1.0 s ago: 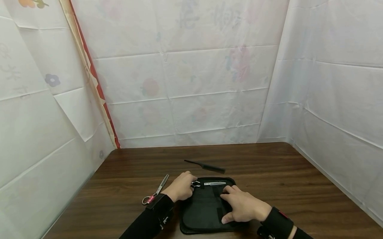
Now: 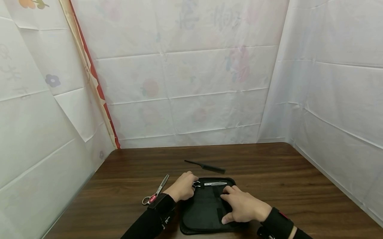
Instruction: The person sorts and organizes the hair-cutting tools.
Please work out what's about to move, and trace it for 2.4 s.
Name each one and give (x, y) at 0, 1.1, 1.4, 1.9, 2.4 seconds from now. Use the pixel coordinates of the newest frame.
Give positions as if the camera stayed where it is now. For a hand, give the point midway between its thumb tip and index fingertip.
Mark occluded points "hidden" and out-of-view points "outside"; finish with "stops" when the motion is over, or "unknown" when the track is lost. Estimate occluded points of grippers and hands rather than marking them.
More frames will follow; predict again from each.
left hand: (190, 186) (188, 186) (186, 187) (186, 189) (171, 187)

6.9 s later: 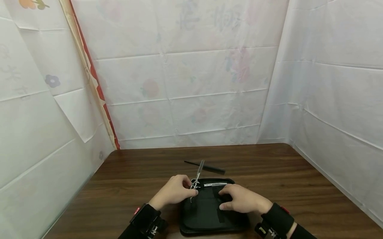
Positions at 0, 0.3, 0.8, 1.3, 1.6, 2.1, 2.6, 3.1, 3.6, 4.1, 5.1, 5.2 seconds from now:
silver hair-cutting scissors: (196, 181) (200, 180) (206, 178) (211, 179) (212, 178) (213, 177) (214, 176) (216, 175) (218, 175) (223, 175) (225, 177) (226, 179)
left hand: (189, 191) (192, 190) (199, 190) (205, 191) (206, 190) (207, 189) (207, 188) (205, 193) (197, 196) (195, 202) (193, 205) (193, 205)
right hand: (215, 202) (212, 192) (211, 178) (207, 175) (206, 175) (207, 173) (208, 171) (209, 170) (211, 169) (215, 169) (215, 173) (216, 174)

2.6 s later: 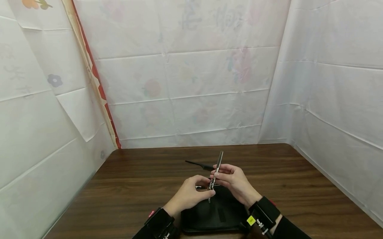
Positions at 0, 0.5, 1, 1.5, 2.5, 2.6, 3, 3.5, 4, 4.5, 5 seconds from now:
silver hair-cutting scissors: (215, 176) (217, 176) (219, 175) (224, 175) (226, 178) (227, 179) (228, 181) (228, 180) (226, 181) (227, 184) (229, 187)
left hand: (208, 188) (206, 193) (198, 196) (196, 201) (194, 205) stops
right hand: (209, 171) (211, 170) (212, 169) (216, 169) (217, 173) (217, 174) (219, 179) (221, 181) (222, 183) (225, 186) (231, 188)

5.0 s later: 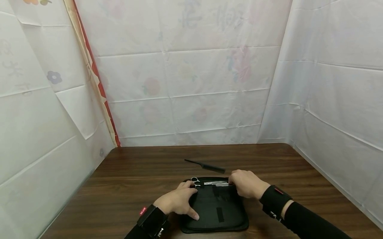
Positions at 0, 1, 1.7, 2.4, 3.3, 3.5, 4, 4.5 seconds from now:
right hand: (229, 187) (230, 190) (228, 191) (225, 191) (223, 191) (222, 192) stops

